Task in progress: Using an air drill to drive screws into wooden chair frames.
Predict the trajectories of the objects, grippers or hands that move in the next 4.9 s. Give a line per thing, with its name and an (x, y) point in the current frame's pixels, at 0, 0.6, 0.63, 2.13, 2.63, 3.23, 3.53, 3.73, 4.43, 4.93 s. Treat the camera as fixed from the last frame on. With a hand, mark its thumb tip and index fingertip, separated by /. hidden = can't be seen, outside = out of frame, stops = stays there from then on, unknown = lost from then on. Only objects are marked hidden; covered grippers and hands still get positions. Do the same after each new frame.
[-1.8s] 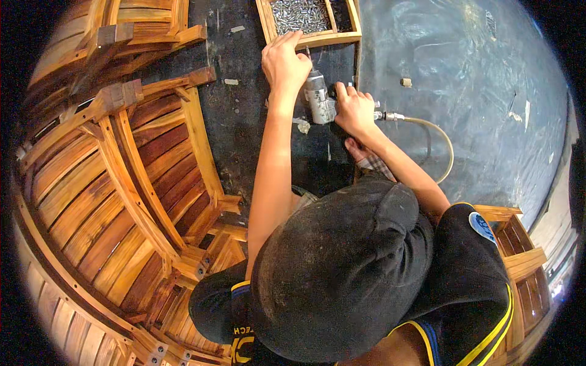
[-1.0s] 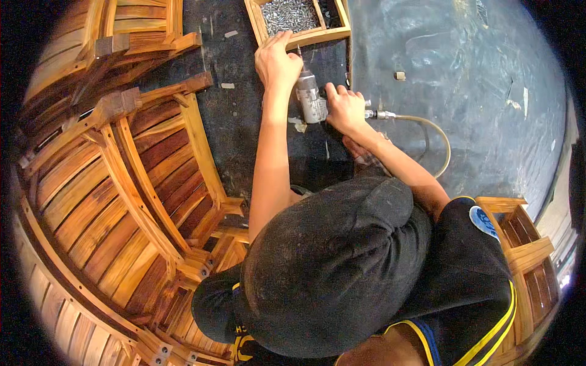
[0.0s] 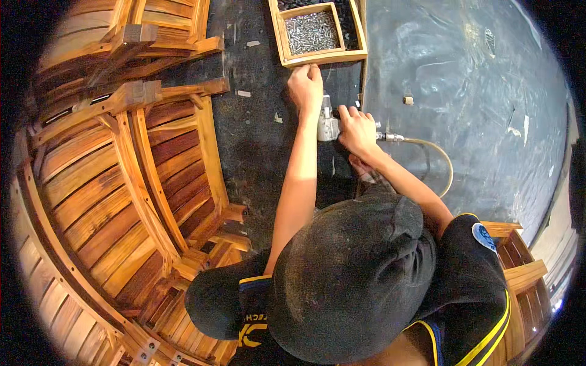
silver air drill with hose: (329, 124) (327, 127) (326, 127) (326, 127) (341, 69) (298, 25) (303, 24) (290, 28) (273, 29) (278, 25)
wooden tray of screws and black caps: (319, 24) (319, 24) (319, 24) (319, 24) (319, 24) (300, 2) outside (293, 0) (324, 16) (322, 17)
left hand: (313, 64)/(311, 68) (292, 70)/(305, 68) (291, 68)/(304, 67) (283, 62)/(280, 59) (298, 67)/(278, 64) (322, 40)/(297, 49) (321, 39)/(297, 48) (316, 41)/(293, 51) (317, 40)/(291, 51) (311, 48)/(282, 57)
right hand: (345, 128)/(343, 113) (345, 130)/(341, 117) (344, 130)/(341, 117) (346, 135)/(341, 117) (347, 96)/(340, 76) (300, 49)/(310, 43) (302, 46)/(318, 42) (290, 52)/(311, 46) (277, 58)/(302, 45) (278, 51)/(306, 42)

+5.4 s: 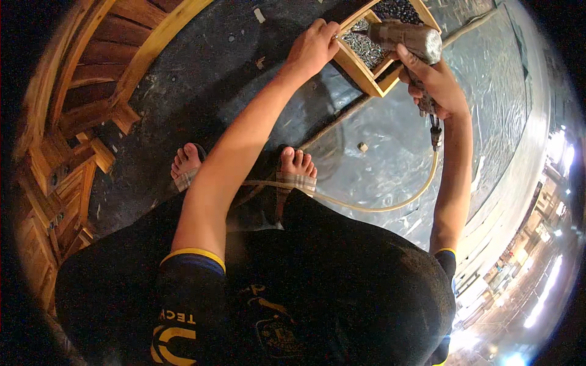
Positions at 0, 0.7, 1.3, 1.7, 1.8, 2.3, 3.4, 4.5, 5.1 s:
silver air drill with hose: (414, 40) (318, 133) (309, 133) (303, 138) (305, 137) (305, 139) (305, 138) (306, 111) (298, 104)
wooden tray of screws and black caps: (383, 27) (383, 27) (383, 27) (383, 27) (383, 27) (383, 27) (383, 27) (384, 45) (381, 45)
left hand: (339, 40)/(338, 33) (334, 18)/(332, 9) (316, 67)/(319, 69) (326, 66)/(325, 68) (327, 65)/(326, 68) (332, 72)/(329, 75) (331, 72)/(327, 78) (340, 53)/(347, 46) (336, 58)/(360, 54)
right hand: (400, 52)/(397, 57) (328, 148)/(333, 133) (320, 152)/(325, 130) (320, 154)/(322, 128) (320, 154)/(321, 128) (322, 152)/(321, 130) (320, 152)/(320, 132) (315, 130)/(322, 113) (300, 125)/(314, 109)

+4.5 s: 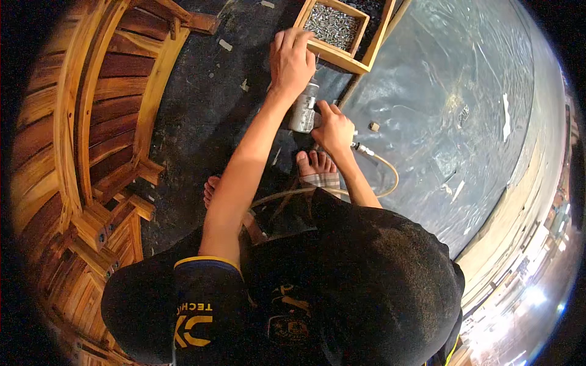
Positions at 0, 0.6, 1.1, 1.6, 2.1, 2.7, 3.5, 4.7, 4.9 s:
silver air drill with hose: (304, 113) (295, 108) stops
left hand: (307, 46)/(311, 37) (307, 52)/(327, 38) stops
right hand: (320, 127)/(320, 108) (305, 127)/(312, 107) (307, 125)/(313, 106) (306, 122)/(312, 106) stops

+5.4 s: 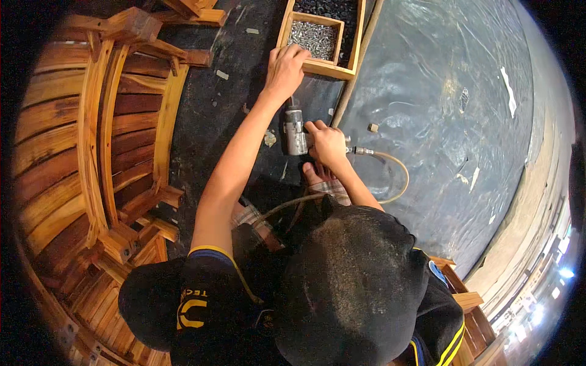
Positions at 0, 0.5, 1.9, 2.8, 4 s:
left hand: (302, 67)/(309, 55) (302, 70)/(310, 57) (306, 70)/(310, 58) (302, 68)/(291, 48) (292, 47)/(282, 33)

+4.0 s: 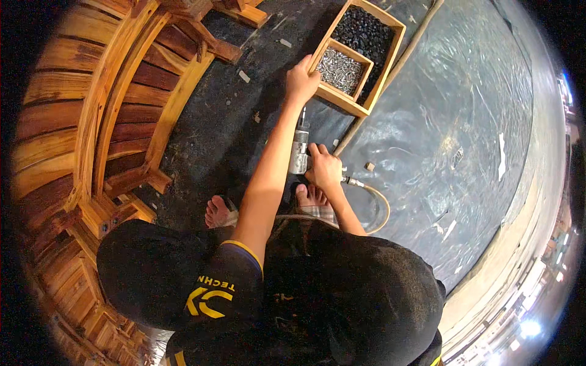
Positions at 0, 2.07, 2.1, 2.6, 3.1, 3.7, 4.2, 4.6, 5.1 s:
wooden tray of screws and black caps: (355, 55) (351, 44) (352, 42) (355, 42) (360, 43) (358, 51) (359, 50) stops
left hand: (317, 71)/(311, 54) (314, 62)/(318, 75) (313, 58)/(317, 72) (300, 68)/(298, 67) (335, 46)/(338, 42) (338, 53)/(340, 48) (339, 54)/(341, 48) (335, 47)/(335, 39) (326, 46)/(314, 44)
right hand: (312, 170)/(312, 152) (313, 164)/(312, 149) (311, 165)/(311, 149) (338, 141)/(344, 125) (373, 87)/(371, 81) (358, 94)/(362, 88) (367, 90)/(370, 86) (391, 89)/(388, 88) (365, 110)/(364, 108)

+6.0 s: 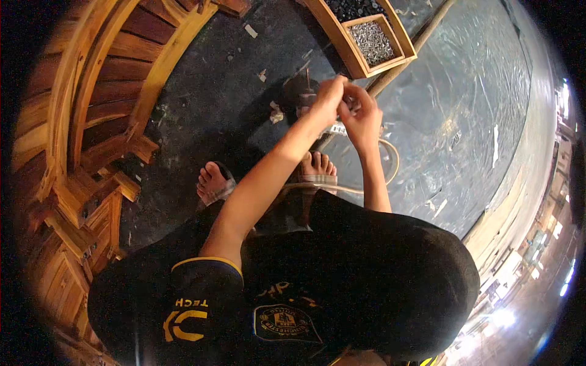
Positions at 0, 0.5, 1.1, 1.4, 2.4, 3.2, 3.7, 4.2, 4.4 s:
silver air drill with hose: (308, 99) (310, 119) (316, 101) (319, 102) (303, 86) (290, 77) (292, 80) stops
left hand: (350, 77)/(359, 87) (317, 74)/(300, 73) (343, 72)/(340, 60) (345, 72)/(343, 61) (344, 61)/(338, 60) (314, 49)/(358, 38) (276, 87)/(330, 56) (277, 89)/(322, 55) (279, 89)/(323, 55)
right hand: (349, 102)/(354, 92) (330, 133)/(326, 112) (316, 111)/(328, 97) (318, 110)/(329, 97) (292, 91)/(309, 85) (284, 97)/(307, 86) stops

